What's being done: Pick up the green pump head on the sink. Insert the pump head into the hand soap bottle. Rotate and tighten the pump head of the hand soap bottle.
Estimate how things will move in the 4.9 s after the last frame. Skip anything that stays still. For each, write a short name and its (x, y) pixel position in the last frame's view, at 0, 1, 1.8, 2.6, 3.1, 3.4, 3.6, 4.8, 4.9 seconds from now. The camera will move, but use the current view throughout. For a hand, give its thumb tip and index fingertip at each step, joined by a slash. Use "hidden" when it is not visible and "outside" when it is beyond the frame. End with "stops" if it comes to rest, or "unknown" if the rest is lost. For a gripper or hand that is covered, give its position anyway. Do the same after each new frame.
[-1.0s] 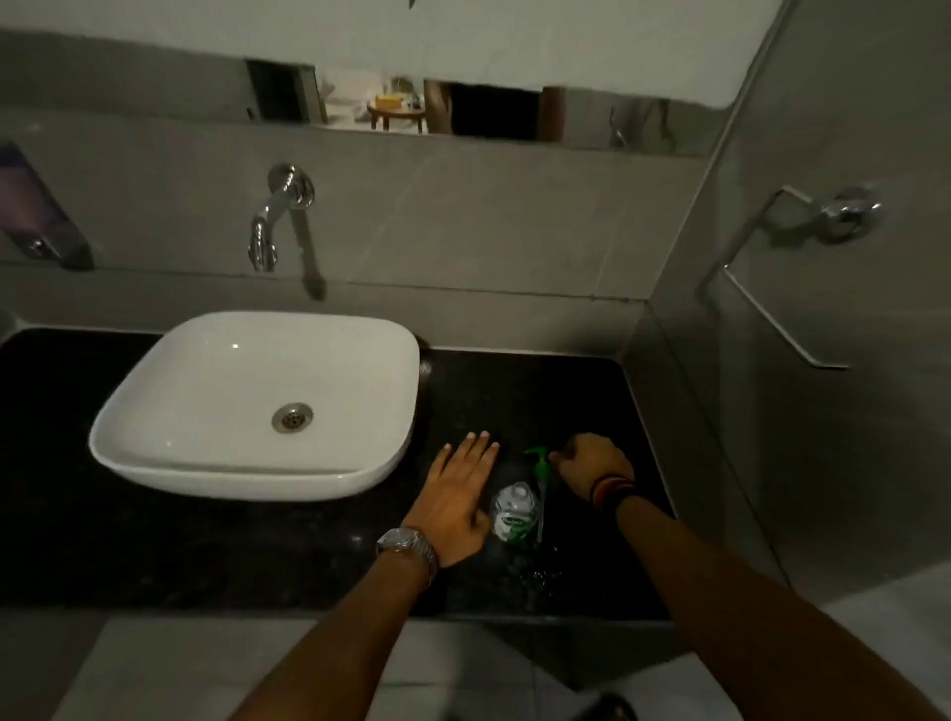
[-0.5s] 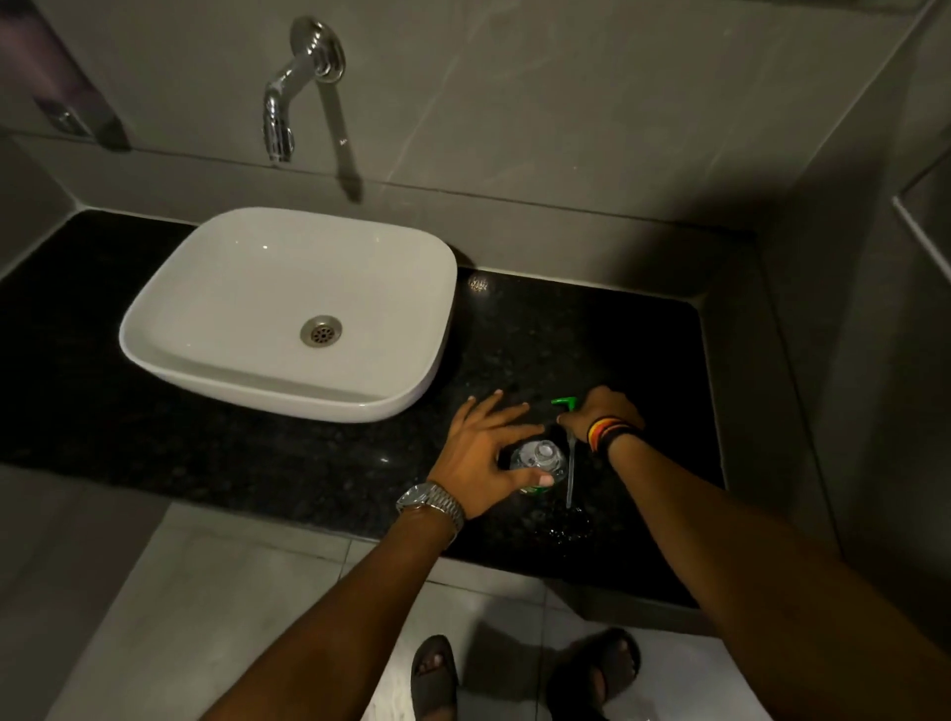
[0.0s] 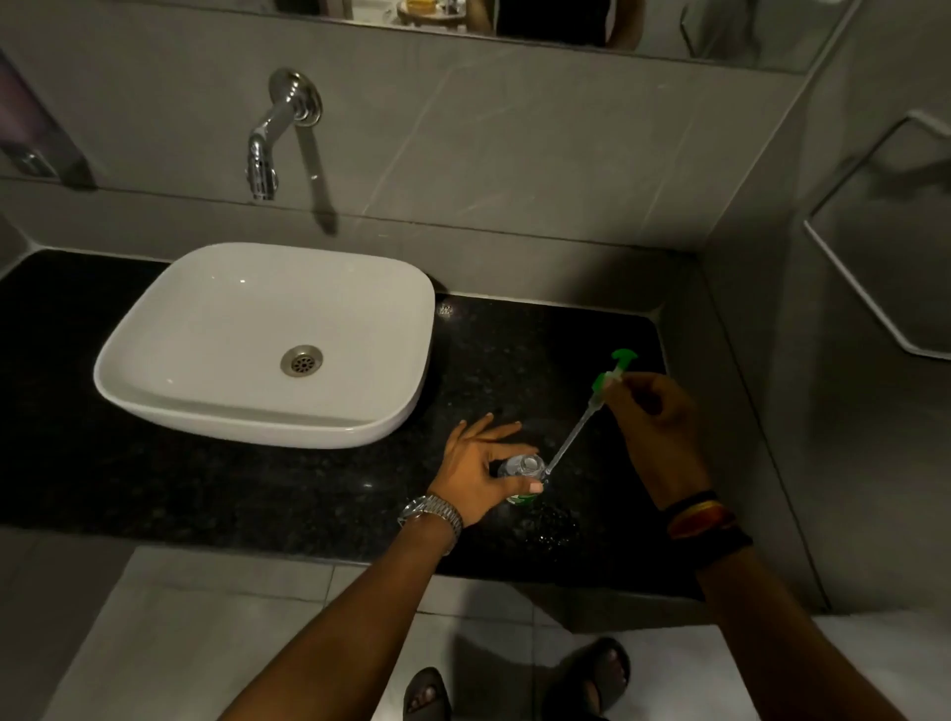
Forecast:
green pump head with tube: (606, 382) (530, 447) (534, 449) (534, 446) (538, 450) (538, 456) (537, 457) (536, 444) (536, 446)
right hand: (604, 380)/(607, 386) (529, 466)/(534, 441) (524, 466)/(535, 459) (518, 470)/(533, 443) (526, 467)/(544, 461) (513, 465)/(536, 455) (509, 463)/(537, 454) (513, 464)/(535, 445) (519, 468)/(523, 443)

